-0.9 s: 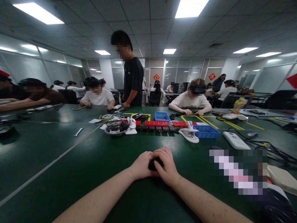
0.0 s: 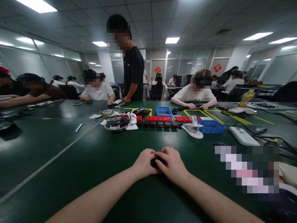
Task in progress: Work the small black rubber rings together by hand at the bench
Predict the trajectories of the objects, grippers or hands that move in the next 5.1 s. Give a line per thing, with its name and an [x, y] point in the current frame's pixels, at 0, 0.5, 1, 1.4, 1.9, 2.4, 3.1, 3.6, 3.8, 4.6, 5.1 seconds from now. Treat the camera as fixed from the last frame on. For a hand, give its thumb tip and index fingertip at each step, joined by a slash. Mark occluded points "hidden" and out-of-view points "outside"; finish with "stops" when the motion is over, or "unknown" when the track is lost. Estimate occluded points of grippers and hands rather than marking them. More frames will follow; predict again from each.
left hand: [161, 170]/[159, 161] [160, 175]/[162, 158] [163, 176]/[161, 154] [162, 180]/[160, 156] [163, 182]/[159, 153] [163, 178]/[158, 160] [162, 174]/[160, 161] [163, 172]/[160, 162] [161, 172]/[160, 161] [167, 182]/[162, 157] [162, 173]/[159, 163]
right hand: [158, 160]/[154, 154] [160, 167]/[152, 162] [156, 160]/[158, 147] [156, 165]/[158, 149] [158, 163]/[162, 147] [155, 164]/[160, 151] [161, 167]/[154, 159] [157, 160]/[162, 155] [157, 161]/[158, 157] [160, 163]/[163, 149] [161, 165]/[159, 158]

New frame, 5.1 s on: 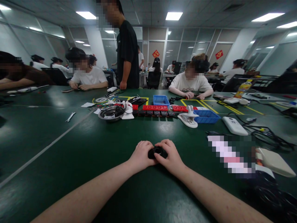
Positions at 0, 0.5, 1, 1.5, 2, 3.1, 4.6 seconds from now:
bunch of small black rubber rings: [157, 152] [153, 158] [158, 156] [157, 159] [159, 158] [153, 159] [152, 159]
left hand: [157, 160]/[155, 151] [158, 166]/[159, 154] [161, 172]/[159, 149] [157, 167]/[158, 155] [161, 173]/[160, 148] [156, 167]/[158, 155] [157, 168]/[158, 159]
right hand: [157, 153]/[155, 147] [155, 165]/[152, 167] [155, 155]/[161, 144] [159, 161]/[152, 157] [157, 162]/[155, 147] [161, 167]/[156, 175] [162, 167]/[156, 172]

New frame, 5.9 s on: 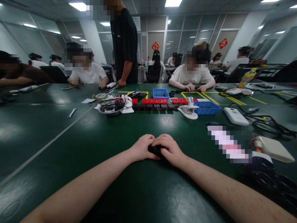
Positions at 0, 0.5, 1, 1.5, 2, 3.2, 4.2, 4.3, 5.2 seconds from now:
left hand: [160, 159]/[158, 147] [161, 161]/[159, 142] [158, 157]/[159, 145] [157, 158]/[158, 150] [160, 164]/[160, 140] [157, 156]/[157, 149] [158, 156]/[157, 146] [157, 156]/[158, 145] [161, 159]/[158, 143]
right hand: [162, 149]/[152, 148] [154, 150]/[156, 138] [154, 150]/[156, 143] [162, 153]/[153, 152] [165, 146]/[156, 147] [161, 154]/[154, 154] [154, 149]/[156, 143] [156, 149]/[154, 142] [153, 150]/[157, 142]

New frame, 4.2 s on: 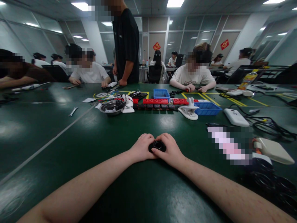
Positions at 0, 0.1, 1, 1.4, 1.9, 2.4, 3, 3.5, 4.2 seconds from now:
left hand: [157, 155]/[157, 145] [157, 155]/[158, 145] [161, 159]/[158, 143] [158, 156]/[157, 146] [156, 158]/[158, 149] [161, 163]/[159, 142] [157, 158]/[160, 147] [157, 158]/[160, 148] [162, 163]/[157, 145]
right hand: [154, 149]/[156, 142] [156, 149]/[154, 142] [153, 150]/[157, 142] [154, 149]/[156, 143] [160, 155]/[157, 160] [153, 149]/[157, 141] [157, 151]/[155, 146] [159, 156]/[153, 157] [153, 150]/[158, 143]

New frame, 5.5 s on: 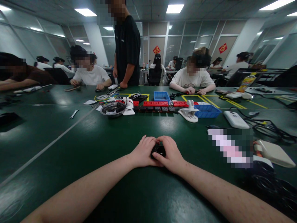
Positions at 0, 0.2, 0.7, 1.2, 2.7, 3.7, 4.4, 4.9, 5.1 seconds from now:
bunch of small black rubber rings: [158, 151] [158, 150] [158, 151] [153, 152] [155, 157] [157, 155] stops
left hand: [162, 166]/[160, 144] [162, 165]/[160, 145] [159, 160]/[159, 147] [157, 161]/[159, 150] [158, 166]/[161, 148] [158, 163]/[160, 152] [161, 166]/[162, 146] [161, 163]/[159, 150] [158, 164]/[159, 152]
right hand: [153, 153]/[155, 143] [152, 152]/[157, 144] [154, 153]/[156, 147] [160, 159]/[156, 165] [160, 162]/[153, 162] [160, 157]/[153, 156] [155, 155]/[154, 146] [155, 153]/[156, 150] [155, 154]/[155, 151]

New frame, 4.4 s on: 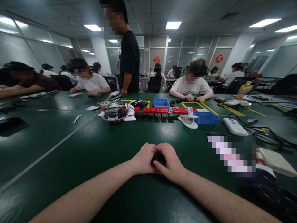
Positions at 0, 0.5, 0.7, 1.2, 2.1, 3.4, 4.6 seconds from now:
left hand: [162, 173]/[162, 152] [161, 170]/[159, 157] [159, 171]/[159, 159] [158, 173]/[163, 156] [159, 166]/[159, 155] [160, 168]/[159, 152] [160, 169]/[161, 151]
right hand: [155, 162]/[155, 152] [155, 160]/[156, 156] [156, 161]/[155, 157] [160, 169]/[152, 168] [156, 158]/[157, 152] [153, 160]/[156, 152] [157, 162]/[154, 150]

